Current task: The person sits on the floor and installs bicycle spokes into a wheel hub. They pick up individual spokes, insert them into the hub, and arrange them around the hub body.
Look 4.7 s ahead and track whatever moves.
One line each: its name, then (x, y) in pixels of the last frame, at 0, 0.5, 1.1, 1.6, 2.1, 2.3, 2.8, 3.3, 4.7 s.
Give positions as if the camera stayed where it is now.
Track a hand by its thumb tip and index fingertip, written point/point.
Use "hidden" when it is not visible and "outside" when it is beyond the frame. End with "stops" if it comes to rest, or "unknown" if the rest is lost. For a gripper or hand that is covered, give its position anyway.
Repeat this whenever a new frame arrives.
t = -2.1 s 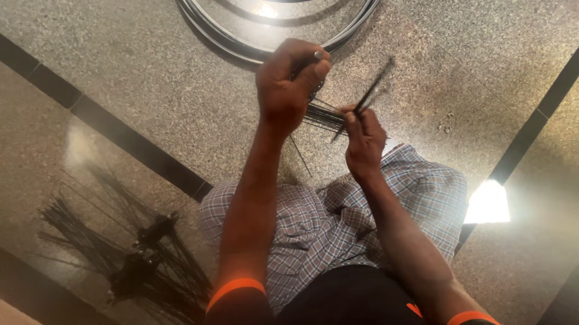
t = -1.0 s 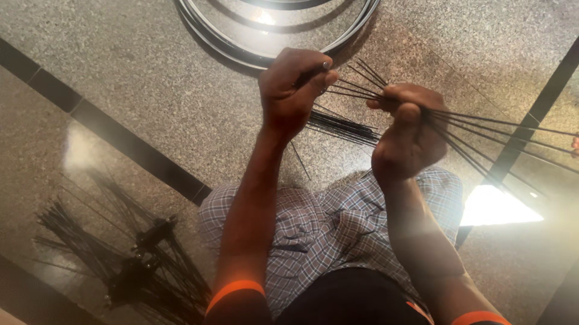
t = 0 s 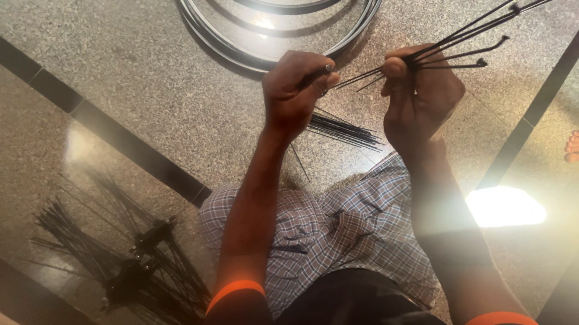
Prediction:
handful of black spokes: (421, 57) (424, 43) (387, 47) (379, 50) (424, 29) (420, 25) (357, 47) (435, 36) (442, 50)
right hand: (392, 61)/(389, 61) (409, 49)/(400, 56) (369, 50)/(376, 63) (366, 54)/(373, 73) (410, 33)/(399, 45) (408, 32)/(397, 42) (349, 60)/(360, 70) (408, 38)/(394, 49) (413, 53)/(391, 61)

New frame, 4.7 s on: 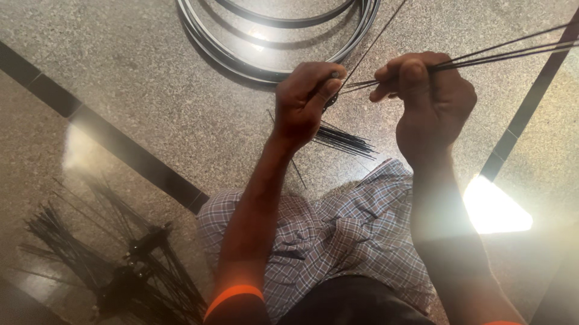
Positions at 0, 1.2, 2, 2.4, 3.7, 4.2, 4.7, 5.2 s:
handful of black spokes: (441, 67) (389, 35) (397, 25) (393, 62) (472, 99) (458, 102) (457, 91) (450, 94)
left hand: (336, 80)/(341, 74) (335, 74)/(341, 69) (333, 76)/(342, 71) (332, 76)/(342, 70) (338, 69)/(339, 69) (348, 74)/(345, 70) (350, 76)/(348, 72) (345, 74)/(342, 70)
right hand: (417, 67)/(393, 75) (372, 36)/(371, 52) (385, 35)/(376, 51) (379, 56)/(371, 64) (437, 82)/(411, 80) (431, 91)/(402, 91) (429, 80)/(406, 84) (411, 87)/(392, 89)

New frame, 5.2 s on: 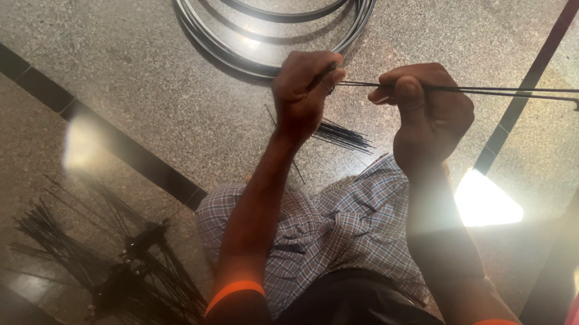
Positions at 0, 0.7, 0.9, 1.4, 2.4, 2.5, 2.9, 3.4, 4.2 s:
black bicycle wheel hub: (323, 78) (326, 81) (332, 88) (328, 92) (305, 85) (305, 86) (301, 88) (305, 78) (319, 88)
handful of black spokes: (449, 88) (403, 59) (359, 33) (399, 56) hidden hidden hidden hidden hidden
handful of black spokes: hidden hidden hidden hidden hidden hidden hidden (391, 108) (424, 123)
pile of loose black spokes: (341, 135) (341, 135) (341, 135) (341, 135) (341, 135) (341, 135) (331, 149) stops
left hand: (341, 70)/(338, 66) (338, 72)/(339, 67) (342, 76)/(343, 70) (339, 79)/(342, 73) (305, 68)/(317, 64) (302, 69)/(312, 64) (319, 73)/(308, 63) (323, 73)/(314, 70) (335, 82)/(330, 79)
right hand: (410, 82)/(390, 85) (377, 52)/(383, 63) (356, 45)/(371, 57) (426, 38)/(407, 30) (315, 146)/(324, 124) (313, 145)/(315, 129) (313, 140)/(313, 138) (378, 116)/(370, 111) (407, 117)/(392, 111)

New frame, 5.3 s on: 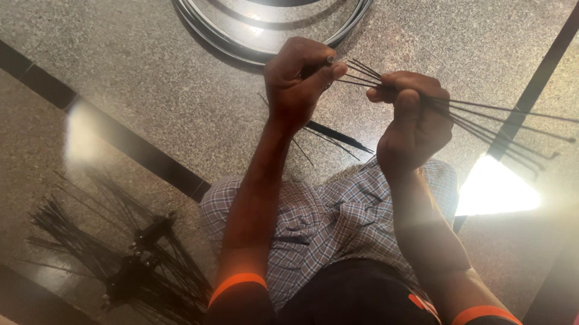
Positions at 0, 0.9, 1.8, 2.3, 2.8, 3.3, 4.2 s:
black bicycle wheel hub: (318, 70) (326, 80) (337, 60) (328, 63) (322, 60) (322, 59) (337, 56)
handful of black spokes: (434, 103) (374, 62) (367, 111) (366, 113) (366, 112) (364, 114) (430, 118)
left hand: (340, 65)/(332, 66) (345, 67)/(339, 67) (348, 54)/(337, 47) (349, 58)/(341, 52) (341, 55)/(332, 48) (342, 54)/(332, 45) (346, 49)/(341, 40)
right hand: (412, 95)/(400, 83) (366, 70)/(372, 81) (355, 104)/(352, 104) (352, 104)/(350, 103) (352, 104)/(350, 102) (352, 105)/(350, 102) (401, 101)/(387, 95)

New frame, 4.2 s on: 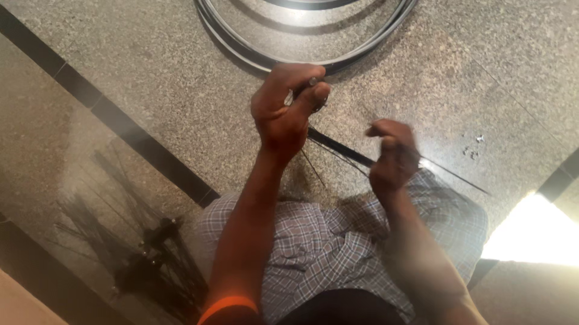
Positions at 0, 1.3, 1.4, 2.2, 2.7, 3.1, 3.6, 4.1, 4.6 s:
handful of black spokes: (421, 158) (358, 66) (374, 71) (423, 97) (392, 61) (346, 56) (405, 102) hidden hidden
left hand: (322, 87)/(316, 78) (324, 86)/(325, 79) (324, 86)/(327, 80) (329, 89)/(331, 82) (327, 86)/(330, 80) (318, 85)/(325, 79) (313, 75)/(322, 67) (307, 78)/(314, 67) (317, 87)/(326, 75)
right hand: (389, 137)/(376, 129) (352, 80)/(363, 89) (363, 73)/(364, 81) (380, 94)/(372, 90) (357, 78)/(361, 83) (329, 74)/(345, 83) (402, 95)/(394, 92) (321, 142)/(326, 131) (338, 115)/(335, 108)

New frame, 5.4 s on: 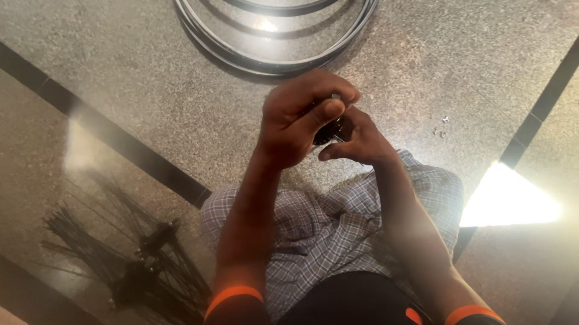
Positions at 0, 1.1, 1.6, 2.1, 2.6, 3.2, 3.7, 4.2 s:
black bicycle wheel hub: (329, 123) (364, 168) (371, 174) (381, 167) (363, 169) (335, 116) (351, 79) (378, 81)
left hand: (335, 105)/(346, 98) (383, 157)/(396, 146) (407, 184)/(417, 161) (419, 172)/(426, 153) (399, 167)/(407, 156) (339, 100)/(350, 88) (361, 112)/(347, 49) (318, 111)/(328, 87)
right hand: (322, 154)/(317, 110) (339, 190)/(343, 138) (350, 198)/(347, 140) (359, 179)/(358, 143) (344, 178)/(338, 155) (331, 142)/(324, 117) (346, 113)/(342, 96) (379, 117)/(373, 91)

